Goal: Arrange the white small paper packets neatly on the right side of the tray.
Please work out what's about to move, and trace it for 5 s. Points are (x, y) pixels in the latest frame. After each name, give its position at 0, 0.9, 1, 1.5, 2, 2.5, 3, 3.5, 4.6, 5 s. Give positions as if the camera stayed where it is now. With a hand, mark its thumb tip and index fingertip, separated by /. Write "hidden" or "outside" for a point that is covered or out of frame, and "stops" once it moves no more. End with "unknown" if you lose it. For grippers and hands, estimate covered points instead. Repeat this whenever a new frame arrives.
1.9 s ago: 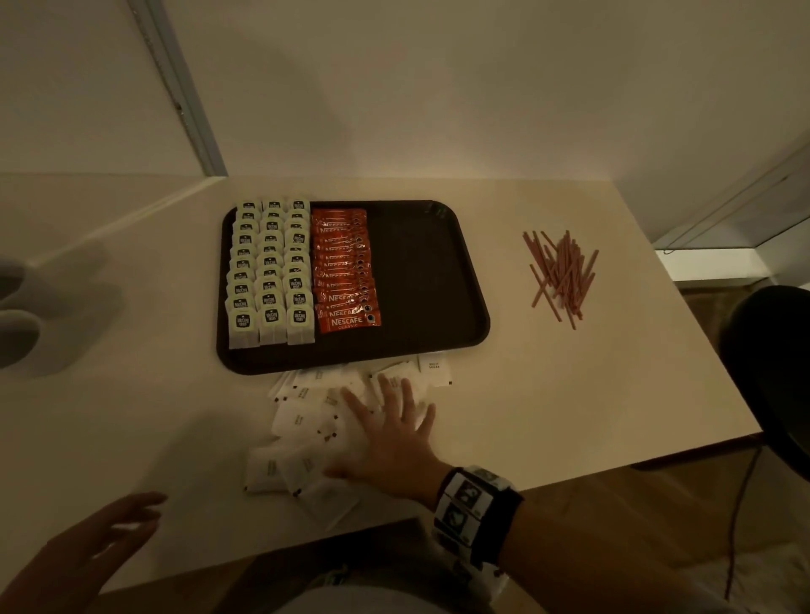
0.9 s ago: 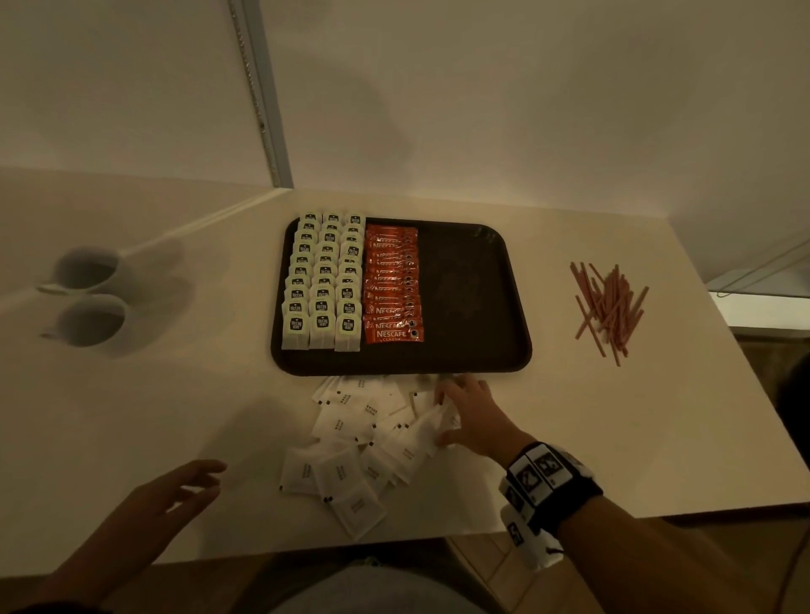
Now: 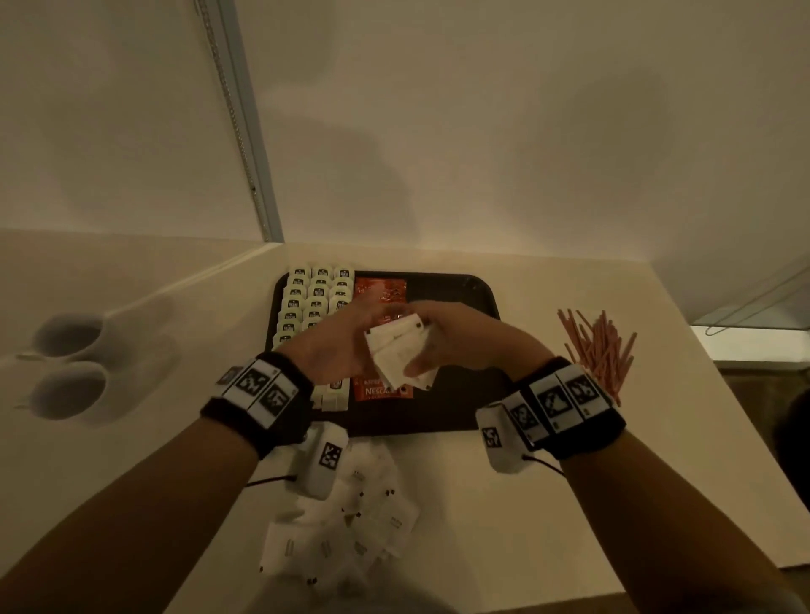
small stack of white sugar packets: (400, 352) (389, 287) (388, 288) (371, 271) (334, 291) (337, 281) (347, 275) (348, 272) (334, 284) (339, 279)
white sugar packet: hidden hidden hidden hidden hidden hidden hidden (394, 268) (443, 280) (442, 278)
left hand: (392, 286)/(416, 314) (395, 278)/(401, 271) (401, 281)/(401, 269) (395, 284)/(387, 263) (338, 281)/(358, 274) (344, 272)/(350, 264) (360, 270)/(354, 259) (373, 271)/(369, 262) (322, 272)/(352, 271) (329, 271)/(353, 264)
right hand: (408, 370)/(390, 328) (403, 275)/(401, 245) (416, 264)/(412, 255) (417, 281)/(407, 277) (441, 288)/(442, 283) (428, 283)/(437, 283) (419, 256)/(424, 259) (390, 264)/(384, 253) (454, 282)/(463, 278) (449, 269)/(460, 269)

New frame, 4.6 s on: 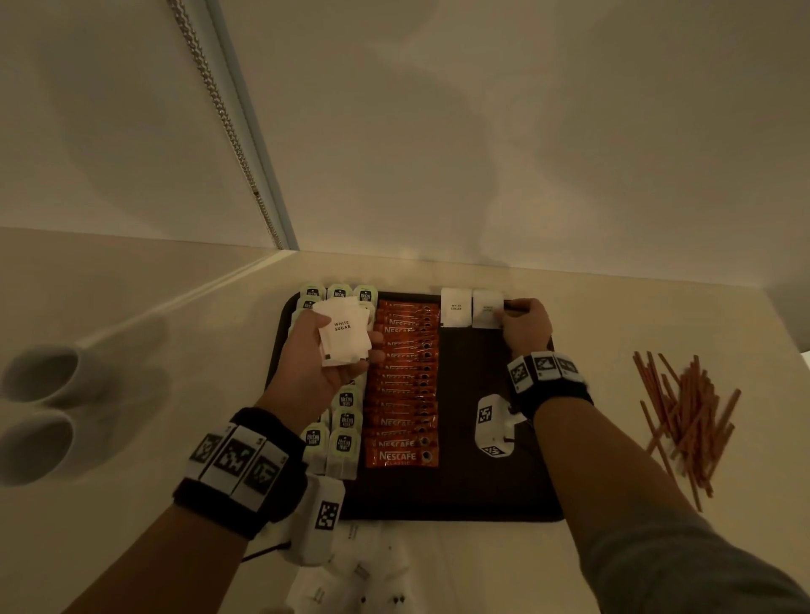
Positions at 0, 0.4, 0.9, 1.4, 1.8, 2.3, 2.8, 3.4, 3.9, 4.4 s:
white sugar packet: hidden hidden (397, 316) (463, 319) (456, 315) hidden hidden (455, 313) stops
white sugar packet: hidden hidden hidden hidden hidden hidden (420, 308) (486, 315) stops
left hand: (328, 315)/(367, 315) (337, 316)/(368, 307) (365, 315)/(371, 307) (340, 319)/(357, 320) (331, 315)/(355, 320) (352, 321)/(367, 309) (354, 323)/(366, 312) (339, 324)/(354, 313) (348, 328)/(364, 312) (369, 320)/(371, 313)
right hand: (500, 310)/(512, 304) (495, 295)/(510, 295) (415, 318)/(413, 318) (474, 326)/(479, 319) (471, 322)/(476, 316) (432, 300)/(433, 303) (436, 316)/(428, 307) (502, 320)/(504, 313) (498, 311)/(506, 311) (408, 332)/(402, 330)

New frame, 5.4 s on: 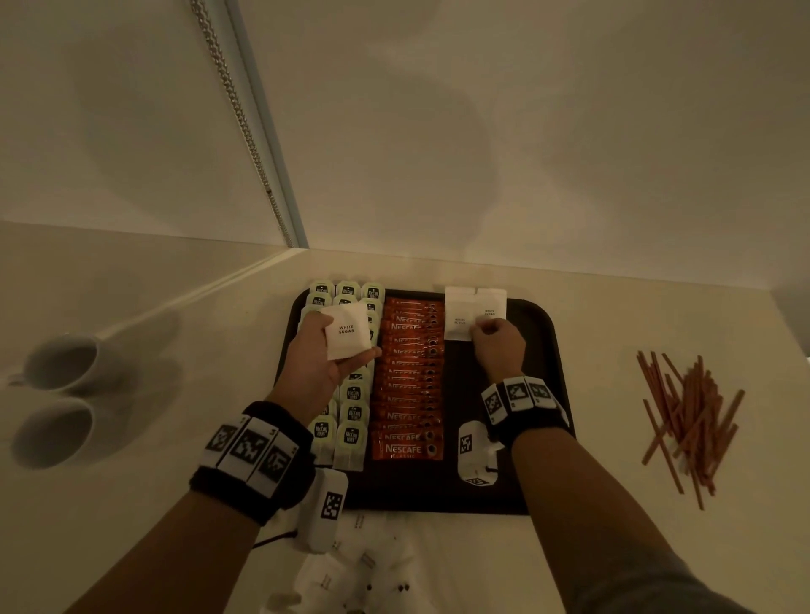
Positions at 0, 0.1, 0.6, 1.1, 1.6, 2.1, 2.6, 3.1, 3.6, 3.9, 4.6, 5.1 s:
small stack of white sugar packets: hidden hidden hidden hidden hidden hidden hidden outside (425, 601) (458, 560) (383, 419) (384, 385)
white sugar packet: hidden hidden (392, 318) (500, 320) (491, 320) stops
left hand: (335, 316)/(345, 308) (341, 320)/(348, 308) (388, 323)/(387, 312) (283, 434)/(298, 433) (191, 503)/(211, 499) (161, 571)/(176, 566) outside outside outside (223, 565)/(235, 562) (365, 366)/(411, 372) (386, 349)/(408, 346)
right hand: (476, 326)/(480, 323) (477, 324)/(481, 325) (402, 322)/(397, 312) (511, 323)/(509, 318) (503, 323)/(507, 321) (418, 388)/(419, 377) (357, 576)/(418, 510) outside/(416, 524) (430, 613)/(445, 561) (459, 565)/(462, 525) (382, 373)/(368, 333) (409, 357)/(410, 338)

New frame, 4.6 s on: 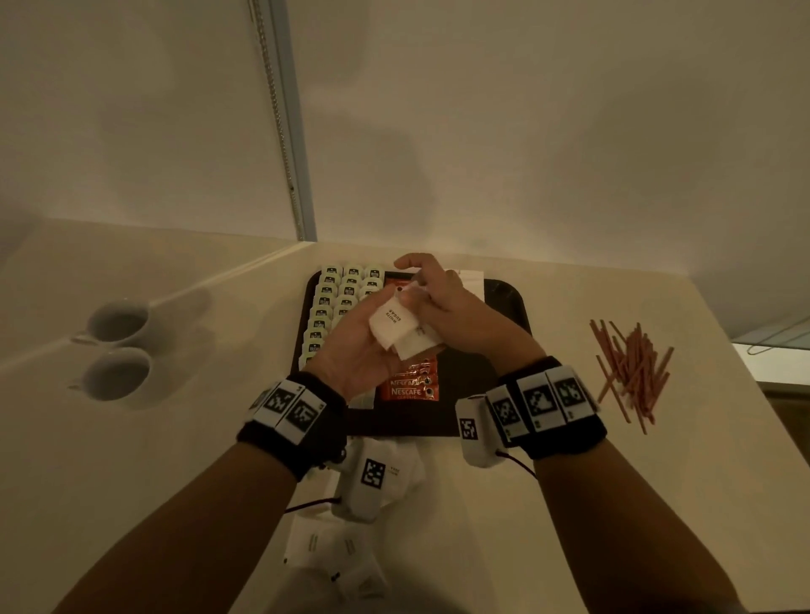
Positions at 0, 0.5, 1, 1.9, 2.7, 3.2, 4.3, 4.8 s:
small stack of white sugar packets: (402, 327) (400, 310) (395, 300) (356, 297) (341, 300) (364, 297) stops
white sugar packet: hidden hidden (410, 279) (446, 303) stops
left hand: (390, 287)/(422, 294) (402, 280)/(415, 287) (408, 304)/(405, 289) (352, 287)/(356, 286) (332, 288)/(342, 287) (361, 288)/(364, 287) (363, 297)/(371, 285) (358, 296)/(370, 283)
right hand: (403, 290)/(391, 265) (419, 287)/(419, 274) (430, 286)/(430, 289) (460, 313)/(455, 309) (459, 308)/(462, 305) (437, 276)/(438, 285) (487, 304)/(489, 303) (485, 303)/(488, 305)

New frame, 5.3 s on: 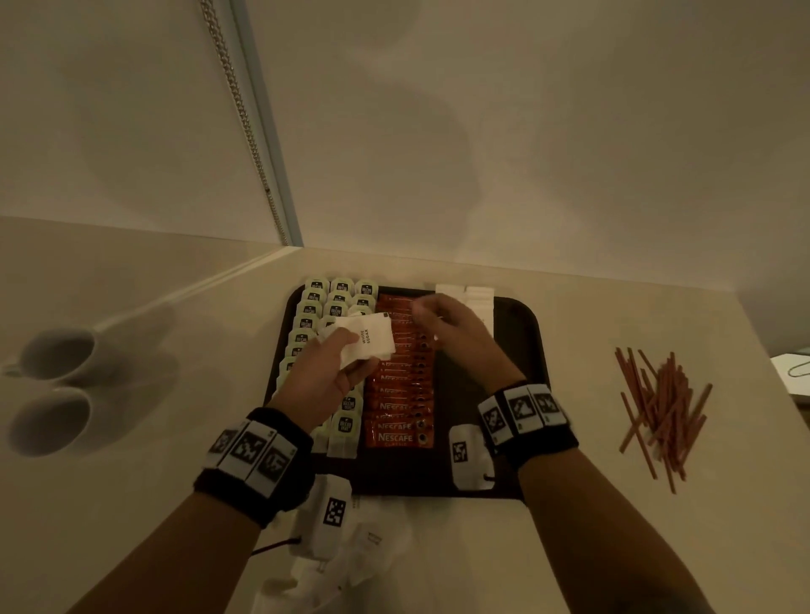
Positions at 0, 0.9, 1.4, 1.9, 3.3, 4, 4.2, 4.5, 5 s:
small stack of white sugar packets: (363, 338) (339, 342) (332, 343) (340, 330) (346, 335) hidden hidden hidden hidden
white sugar packet: hidden hidden hidden hidden hidden (371, 323) (390, 331) (469, 339) (450, 336)
left hand: (358, 332)/(362, 322) (334, 339)/(334, 327) (331, 338)/(331, 329) (342, 329)/(338, 318) (326, 324)/(336, 324) (362, 329)/(362, 326) (369, 341)/(370, 337) (279, 394)/(291, 392) (142, 488)/(163, 478)
right hand: (414, 308)/(411, 310) (470, 345)/(469, 340) (463, 335)/(466, 330) (416, 306)/(414, 315) (492, 335)/(494, 336) (391, 333)/(392, 330) (401, 343)/(401, 340) (480, 346)/(477, 339) (466, 340)/(471, 336)

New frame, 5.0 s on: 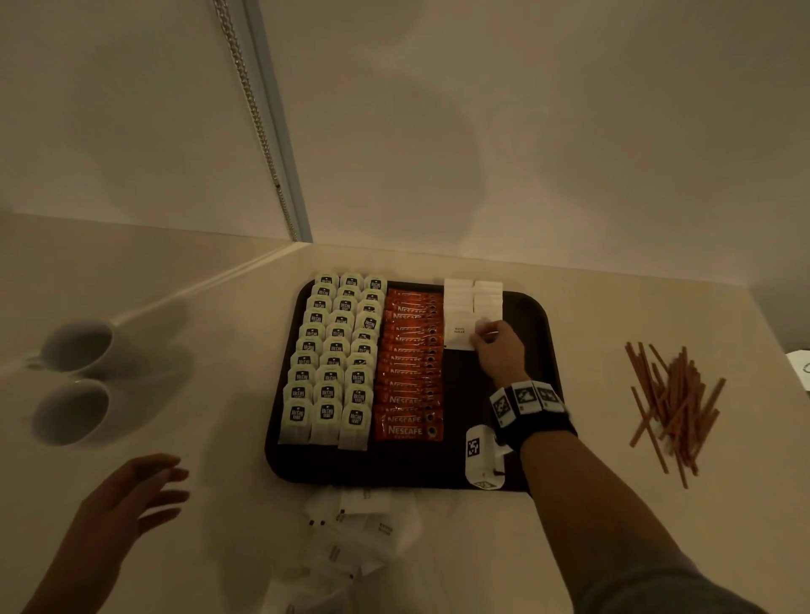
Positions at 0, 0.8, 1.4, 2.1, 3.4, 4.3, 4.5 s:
pile of white sugar packets: (348, 542) (348, 542) (355, 552) (337, 563) stops
small stack of white sugar packets: hidden (389, 524) (376, 515) (427, 501) (360, 350) (370, 352) (369, 352)
white sugar packet: hidden hidden hidden hidden (415, 354) (492, 332) (490, 332)
left hand: (160, 477)/(179, 467) (175, 576)/(188, 563) (328, 613)/(353, 501) (375, 531)/(367, 471) (390, 343)/(390, 329) (365, 329)/(385, 321) (358, 327)/(383, 321)
right hand: (475, 334)/(481, 330) (387, 554)/(415, 485) (366, 529)/(404, 488) (419, 513)/(420, 467) (411, 358)/(413, 312) (503, 335)/(504, 330) (500, 334)/(504, 331)

